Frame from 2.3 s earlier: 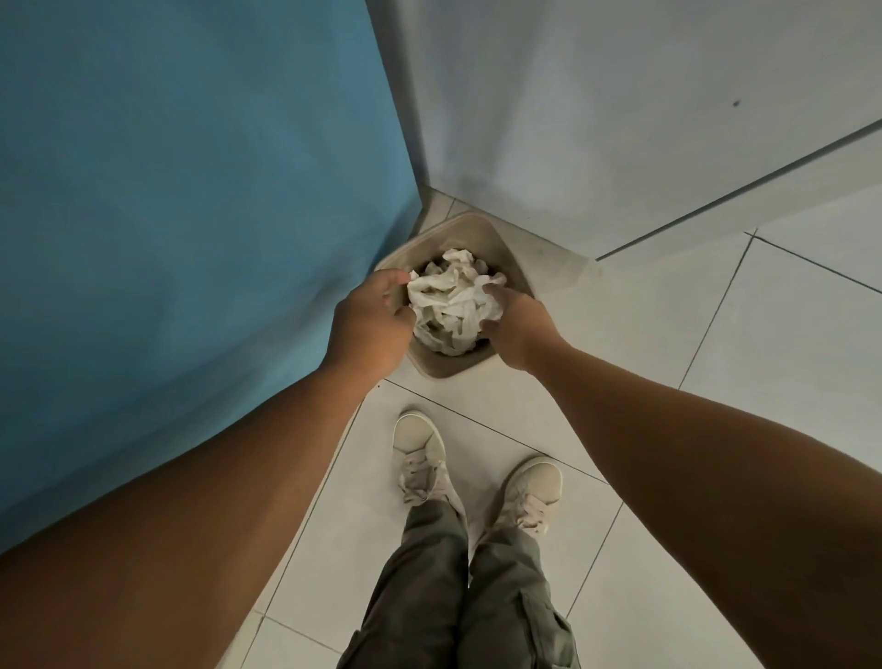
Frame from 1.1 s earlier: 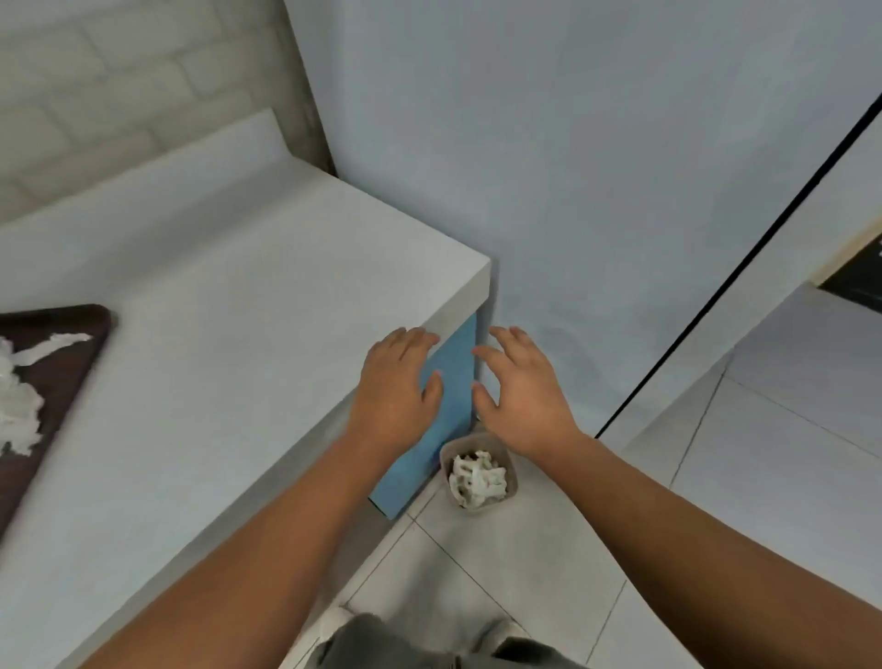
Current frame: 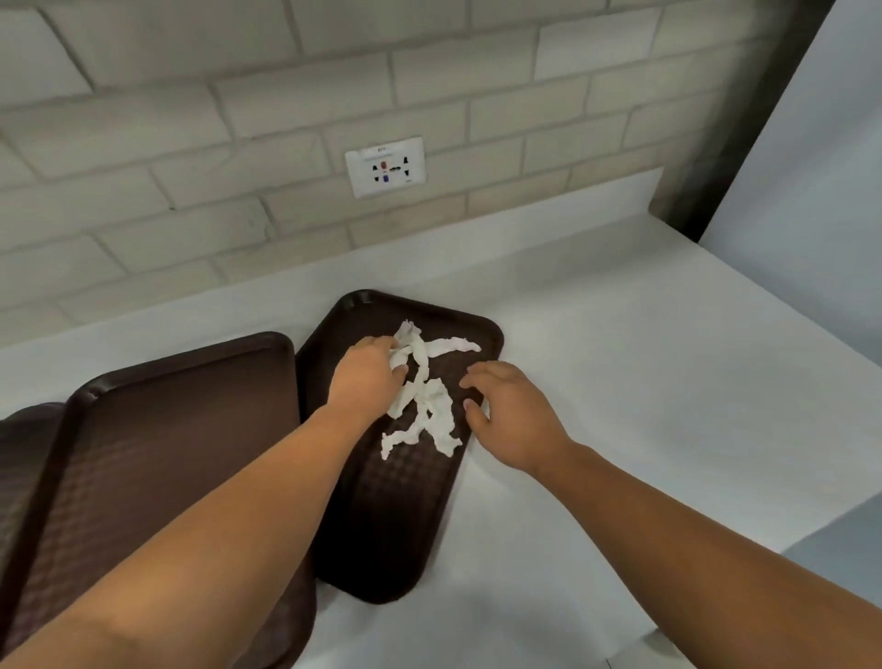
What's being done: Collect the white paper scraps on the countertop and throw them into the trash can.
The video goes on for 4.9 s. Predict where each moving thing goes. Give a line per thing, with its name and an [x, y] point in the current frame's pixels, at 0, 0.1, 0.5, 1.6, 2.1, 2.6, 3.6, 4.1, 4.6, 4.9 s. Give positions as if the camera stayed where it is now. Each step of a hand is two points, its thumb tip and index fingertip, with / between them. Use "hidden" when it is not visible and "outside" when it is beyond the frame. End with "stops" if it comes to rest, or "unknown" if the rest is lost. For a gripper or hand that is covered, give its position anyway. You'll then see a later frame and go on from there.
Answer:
branched white paper scrap: [425, 349] [425, 349] [387, 346] [351, 286] [433, 306] [738, 387] [758, 621] [697, 594] hidden hidden
small white paper scrap: hidden hidden hidden [398, 327] [524, 375] outside outside outside [780, 636] [752, 619]
left hand: [405, 367]/[396, 342] [405, 367]/[395, 346] [345, 308]/[359, 311] [310, 262]/[334, 269] [422, 260]/[417, 275] [864, 396]/[847, 370] [802, 604]/[821, 623] [725, 608]/[729, 603] [715, 590]/[709, 579] [700, 585]/[697, 573]
right hand: [469, 401]/[462, 381] [459, 388]/[453, 372] [401, 383]/[420, 354] [395, 327]/[389, 336] [505, 283]/[514, 312] outside outside outside [787, 645]/[772, 626] [745, 616]/[741, 606]

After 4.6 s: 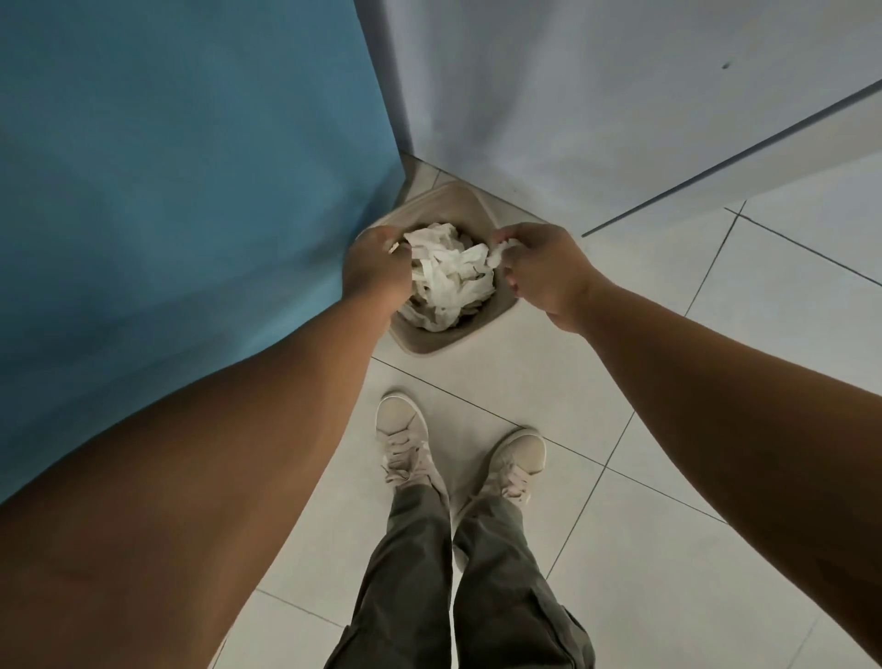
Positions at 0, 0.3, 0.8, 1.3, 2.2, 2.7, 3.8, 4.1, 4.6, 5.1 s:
small white paper scrap: [502, 252] [469, 249] hidden hidden hidden hidden hidden hidden hidden hidden
left hand: [404, 248]/[401, 230] [378, 261]/[377, 239] [395, 277]/[401, 247] unknown
right hand: [515, 257]/[486, 247] [455, 257]/[452, 239] [489, 283]/[490, 252] unknown

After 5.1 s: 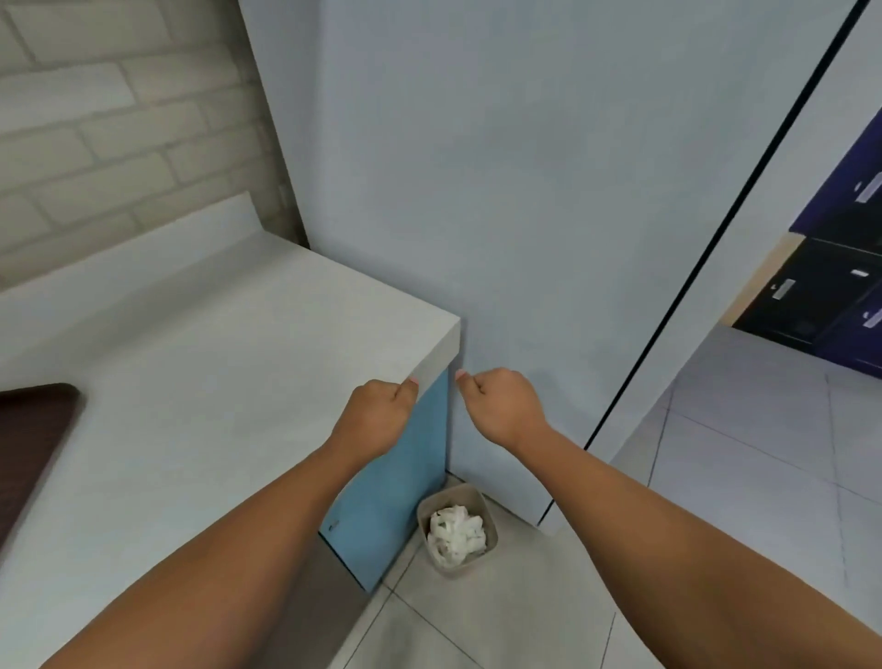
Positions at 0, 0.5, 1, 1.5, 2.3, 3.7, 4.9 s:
wide crumpled white paper scrap: hidden hidden [505, 506] [492, 526] hidden hidden hidden
left hand: [412, 376]/[395, 421] [455, 474]/[448, 501] [453, 525]/[460, 514] [452, 536]/[451, 517] [457, 511]/[457, 494] [14, 462]/[16, 431] [117, 417]/[87, 460]
right hand: [462, 369]/[486, 412] [497, 471]/[506, 462] [504, 508]/[503, 515] [493, 528]/[492, 538] [482, 517]/[483, 508] [115, 445]/[119, 412] [161, 474]/[167, 443]

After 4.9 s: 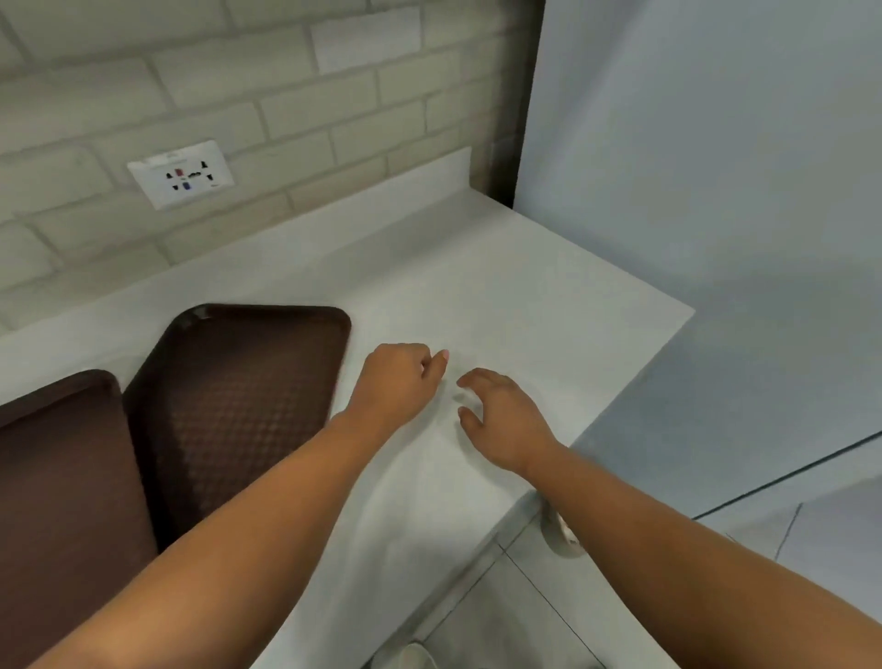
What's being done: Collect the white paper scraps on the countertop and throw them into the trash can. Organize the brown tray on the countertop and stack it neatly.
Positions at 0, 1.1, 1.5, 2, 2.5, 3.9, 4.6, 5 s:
curved twisted white paper strip: hidden [630, 496] [605, 520] [614, 510] hidden hidden hidden hidden
brown plastic tray: [66, 510] [66, 510] [66, 510] [66, 510] [66, 510] [66, 510] [66, 510] [42, 585]
left hand: [440, 350]/[417, 383] [619, 501]/[623, 496] [598, 524]/[603, 523] [608, 522]/[607, 502] [617, 507]/[619, 487] [452, 439]/[432, 398] outside outside
right hand: [463, 408]/[458, 381] [664, 520]/[661, 517] [626, 541]/[635, 557] [621, 550]/[618, 544] [642, 542]/[641, 550] [527, 421]/[508, 385] [137, 550]/[156, 502] [164, 521]/[165, 515]

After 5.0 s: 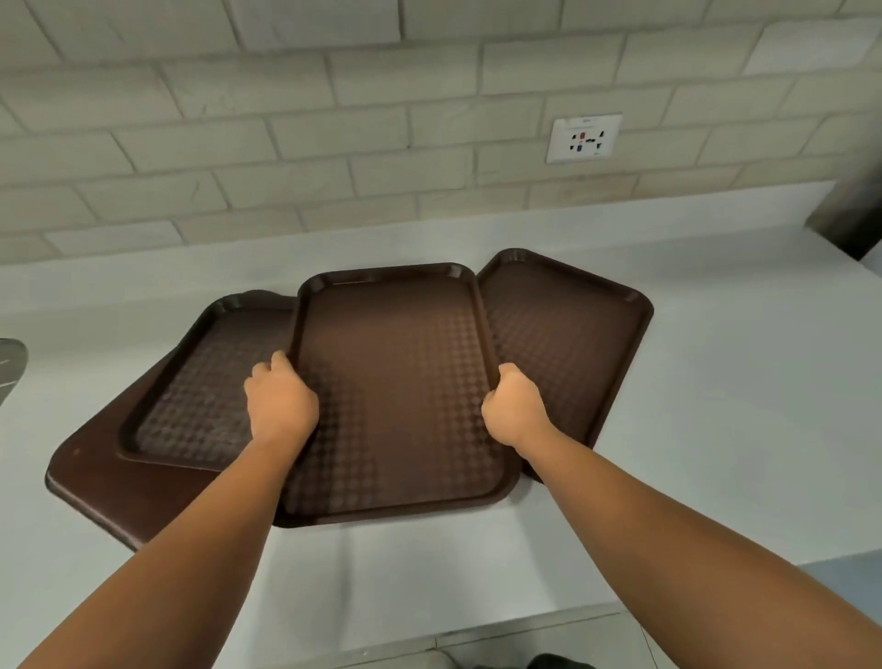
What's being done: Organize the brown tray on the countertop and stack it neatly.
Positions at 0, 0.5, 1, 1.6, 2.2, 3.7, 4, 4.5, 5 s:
brown plastic tray: [397, 393] [544, 345] [840, 331] outside outside [756, 357] stops
dark brown scuffed tray: [214, 386] [214, 386] [214, 386] [214, 386] [214, 386] [214, 386] [321, 388] [396, 379] [562, 344]
left hand: [293, 386]/[278, 359] [436, 304]/[435, 295] [669, 314]/[665, 308] [725, 336]/[723, 334] [751, 328]/[747, 300] [296, 385]/[265, 372] [267, 396]/[237, 386] [253, 382]/[236, 380] [430, 323]/[426, 322]
right hand: [495, 392]/[493, 388] [653, 323]/[631, 339] outside outside outside [421, 368]/[443, 379] [425, 373]/[434, 372] [512, 327]/[514, 313] [720, 307]/[716, 314]

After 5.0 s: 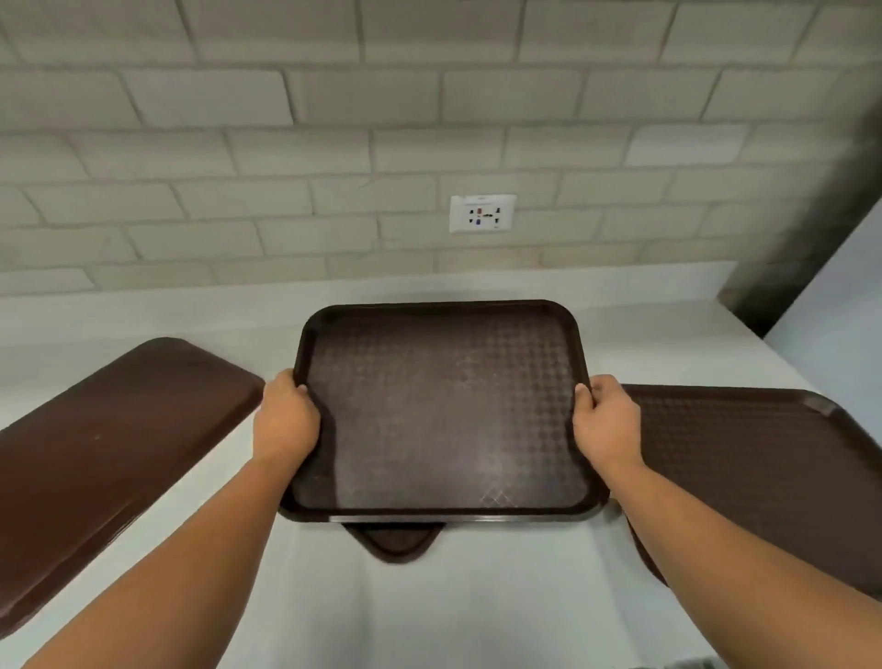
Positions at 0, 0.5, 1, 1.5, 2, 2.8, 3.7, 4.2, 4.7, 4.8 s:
dark brown scuffed tray: [444, 411] [616, 451] [685, 487] [677, 478] [667, 474] [717, 475] stops
brown plastic tray: [395, 539] [395, 539] [395, 539] [395, 539] [395, 539] [395, 539] [418, 429] [510, 364] [713, 443] [736, 459]
left hand: [301, 384]/[303, 382] [523, 413]/[523, 413] [619, 452]/[610, 451] [625, 455]/[617, 452] [624, 441]/[593, 426] [362, 462]/[331, 449] [282, 409]/[273, 411] [367, 365]/[366, 371] [560, 399]/[557, 406] [586, 411]/[582, 419]
right hand: [584, 384]/[584, 391] [854, 466]/[848, 448] outside outside outside [554, 384]/[547, 372] [524, 354]/[521, 357] [635, 315]/[629, 314] [857, 423]/[848, 421] outside/[879, 448]

